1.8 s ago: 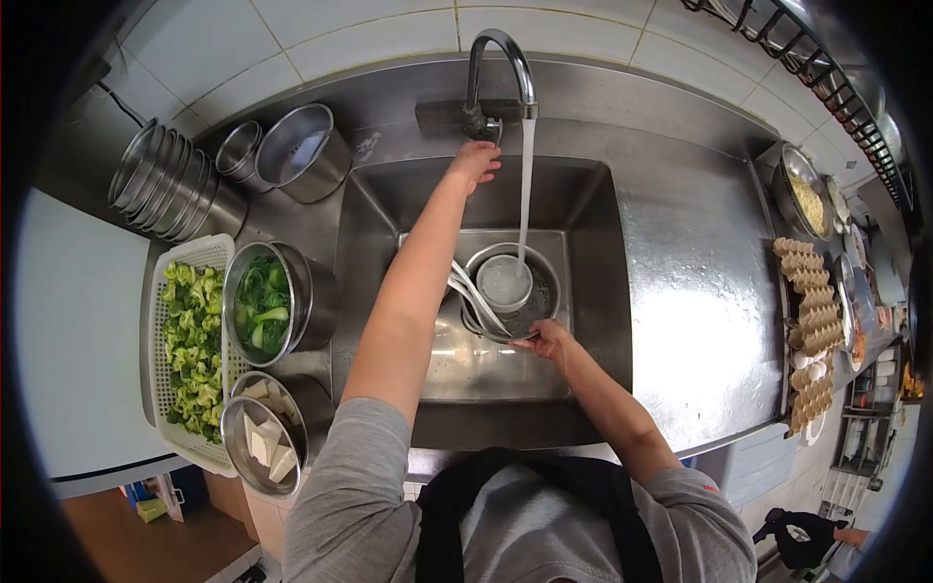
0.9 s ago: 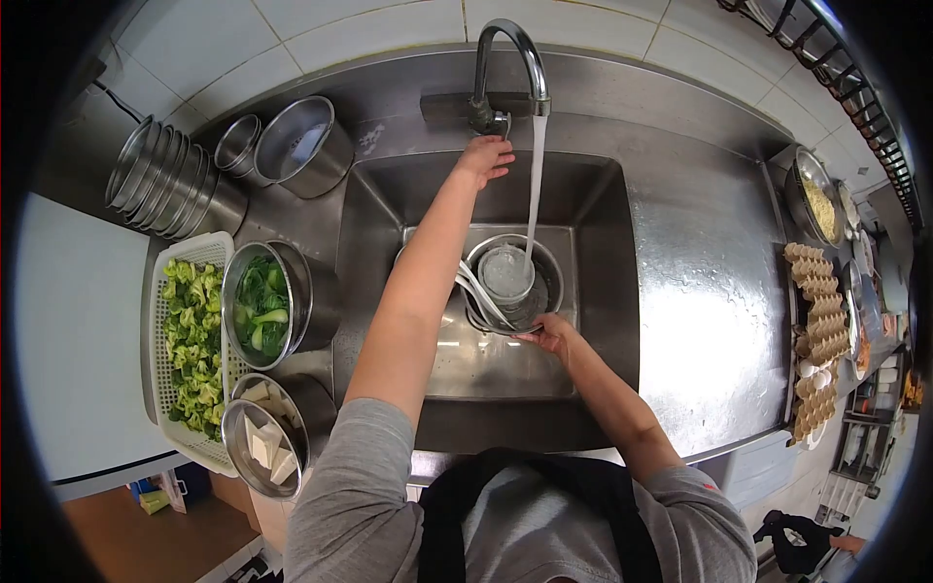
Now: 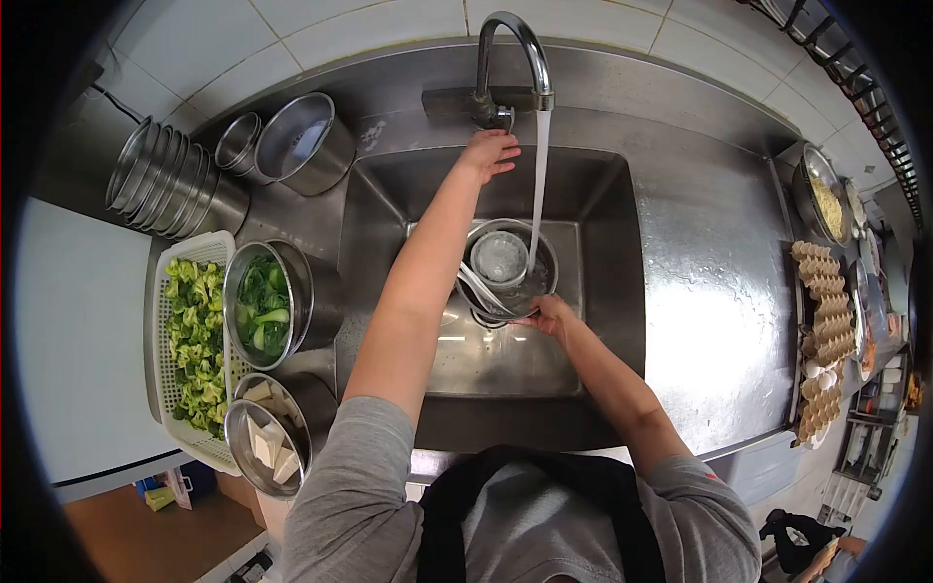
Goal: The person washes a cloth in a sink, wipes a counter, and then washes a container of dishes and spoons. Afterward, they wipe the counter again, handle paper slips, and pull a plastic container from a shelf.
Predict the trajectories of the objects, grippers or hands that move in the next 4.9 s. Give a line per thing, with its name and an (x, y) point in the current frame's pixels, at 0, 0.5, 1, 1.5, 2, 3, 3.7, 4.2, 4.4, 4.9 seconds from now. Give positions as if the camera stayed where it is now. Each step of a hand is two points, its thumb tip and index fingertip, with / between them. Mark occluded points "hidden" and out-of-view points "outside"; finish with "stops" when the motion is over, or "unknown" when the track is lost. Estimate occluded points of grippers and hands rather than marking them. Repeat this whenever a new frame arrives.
steel pot with small bowl and white spoons: (507, 270) (504, 266) (520, 284) (620, 414) outside outside (821, 523) (854, 484) (864, 473) (887, 439)
left hand: (516, 138)/(509, 134) (516, 139)/(512, 136) (513, 101)/(520, 112) (560, 159)/(555, 143) outside/(698, 573) outside (822, 509)/(827, 501) (855, 471)/(859, 464) (865, 459)/(867, 454) (892, 422)/(889, 421)
right hand: (529, 303)/(520, 298) (525, 299)/(518, 296) (540, 325)/(531, 316) (614, 452)/(606, 424) outside outside (805, 533)/(805, 524) (840, 498)/(839, 488) (853, 487)/(852, 477) (875, 452)/(874, 445)

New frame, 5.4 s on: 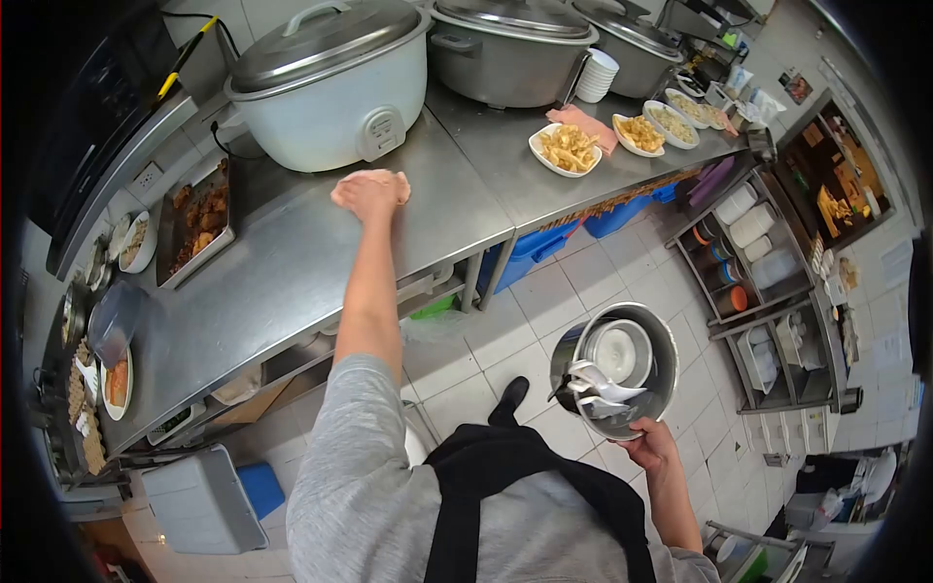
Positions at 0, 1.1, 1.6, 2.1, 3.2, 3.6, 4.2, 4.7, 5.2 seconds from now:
steel pot with small bowl and white spoons: (620, 370) (637, 240) (643, 219) (550, 148) (477, 110) stops
crumpled pink cloth: (370, 189) (523, 123) (528, 186) (382, 197) (294, 214) stops
folded pink cloth: (586, 125) (586, 125) (586, 125) (586, 125) (586, 125) (583, 122) (619, 158) (739, 154) (729, 125)
left hand: (393, 176)/(353, 177) (526, 128)/(535, 113) (533, 206)/(536, 175) (382, 213)/(377, 193) (610, 158)/(600, 138) (606, 131)/(598, 115) (630, 153)/(626, 143) (750, 157)/(746, 150) (751, 70)/(747, 52)
right hand: (634, 424)/(623, 409) (646, 281)/(639, 279) (666, 261)/(653, 257) (595, 175)/(576, 177) (654, 136)/(627, 129) (705, 282)/(700, 276) (723, 286)/(721, 286) (755, 151)/(741, 147) (733, 133)/(733, 125)

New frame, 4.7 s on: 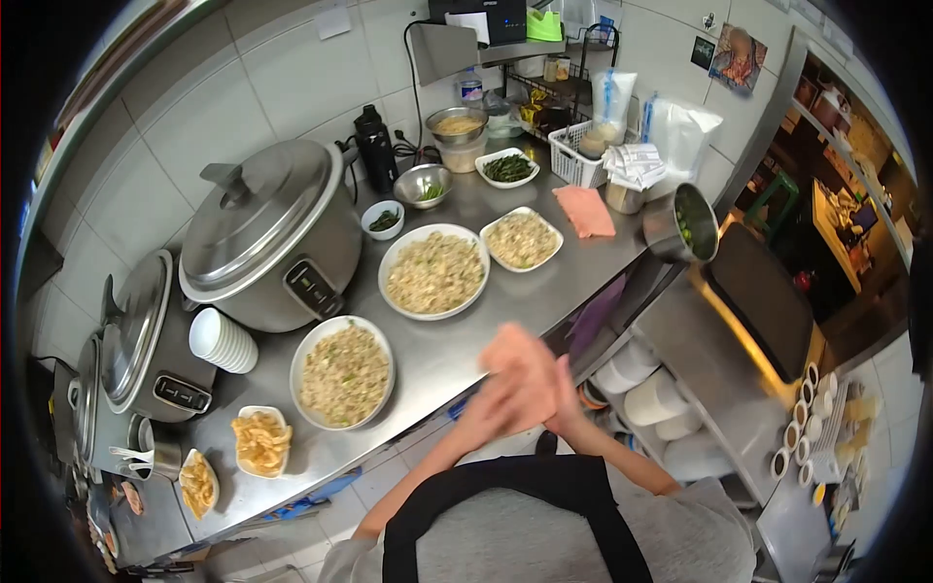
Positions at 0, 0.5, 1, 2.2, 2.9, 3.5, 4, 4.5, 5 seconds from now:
folded pink cloth: (520, 372) (597, 215) stops
curled paper order slip: hidden outside outside (752, 93) (721, 103) (853, 342) (802, 490) (758, 401) (703, 439)
flat paper order slip: hidden hidden hidden (748, 121) (710, 146) (843, 374) (770, 512) (722, 449) (663, 452)
left hand: (517, 407)/(519, 374) (557, 82)/(526, 43) outside (749, 127)/(745, 113) (710, 151)/(710, 143) (839, 379)/(844, 372) (806, 480)/(804, 464) (737, 391)/(738, 393) (671, 448)/(691, 429)
right hand: (563, 356)/(533, 344) (593, 242)/(597, 217) (700, 229)/(690, 213) (823, 152)/(809, 133) unknown

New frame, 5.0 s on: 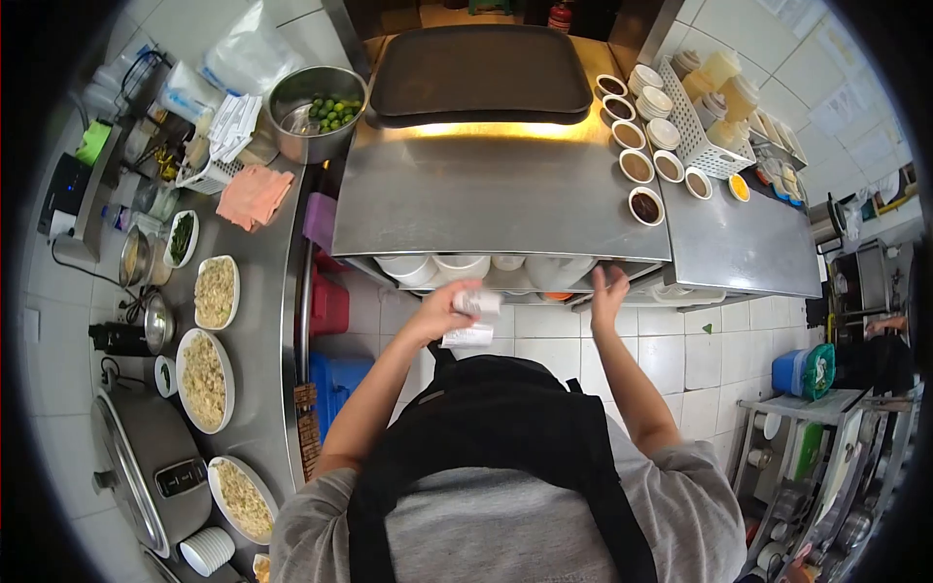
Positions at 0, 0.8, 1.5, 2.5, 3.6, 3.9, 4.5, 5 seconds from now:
curled paper order slip: (477, 303) hidden hidden hidden (593, 296) (572, 302) (501, 297) (422, 319)
flat paper order slip: (468, 334) (542, 361) (557, 336) hidden (592, 324) (786, 229) (731, 239) (731, 239)
clear plastic container: hidden (566, 315) (596, 300) (596, 303) (740, 228) stops
stack of clear plastic containers: (558, 271) (556, 291) (565, 289) (572, 276) stops
left hand: (471, 324)/(481, 283) (552, 333)/(553, 328) (557, 324)/(555, 302) (597, 292)/(608, 290) (590, 309)/(587, 292) (563, 292)/(566, 278) (491, 316)/(468, 265) (415, 336)/(403, 288)
right hand: (599, 271)/(615, 264) (579, 323)/(598, 289) (622, 310)/(638, 282) (631, 323)/(641, 303) (617, 319)/(621, 299) (800, 251)/(798, 247) (594, 274)/(586, 276) (444, 296)/(443, 280)

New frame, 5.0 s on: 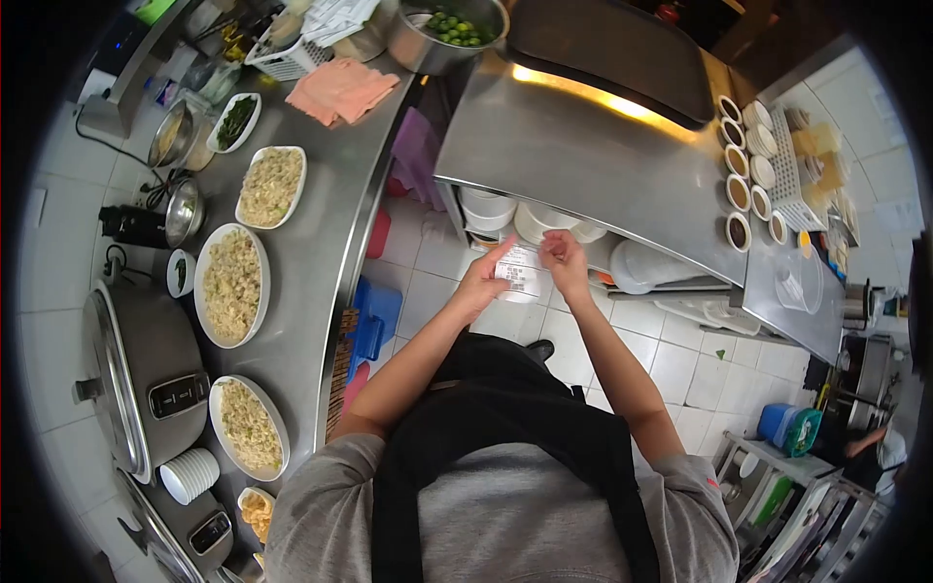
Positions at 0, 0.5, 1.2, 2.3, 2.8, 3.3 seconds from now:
curled paper order slip: (522, 271) (453, 250) (452, 253) (464, 255) (471, 244) (477, 234)
white paper bowl: (487, 208) (487, 208) (485, 205) (495, 212) (485, 242) (599, 134)
left hand: (510, 287)/(508, 233) (443, 280)/(449, 228) (441, 279)/(445, 230) (449, 271)/(459, 234) (474, 238)/(483, 232) (463, 245)/(472, 215)
right hand: (543, 253)/(545, 236) (496, 199)/(492, 189) (492, 216)/(489, 208) (485, 237)/(482, 234) (472, 271)/(470, 269) (595, 135)/(592, 122)

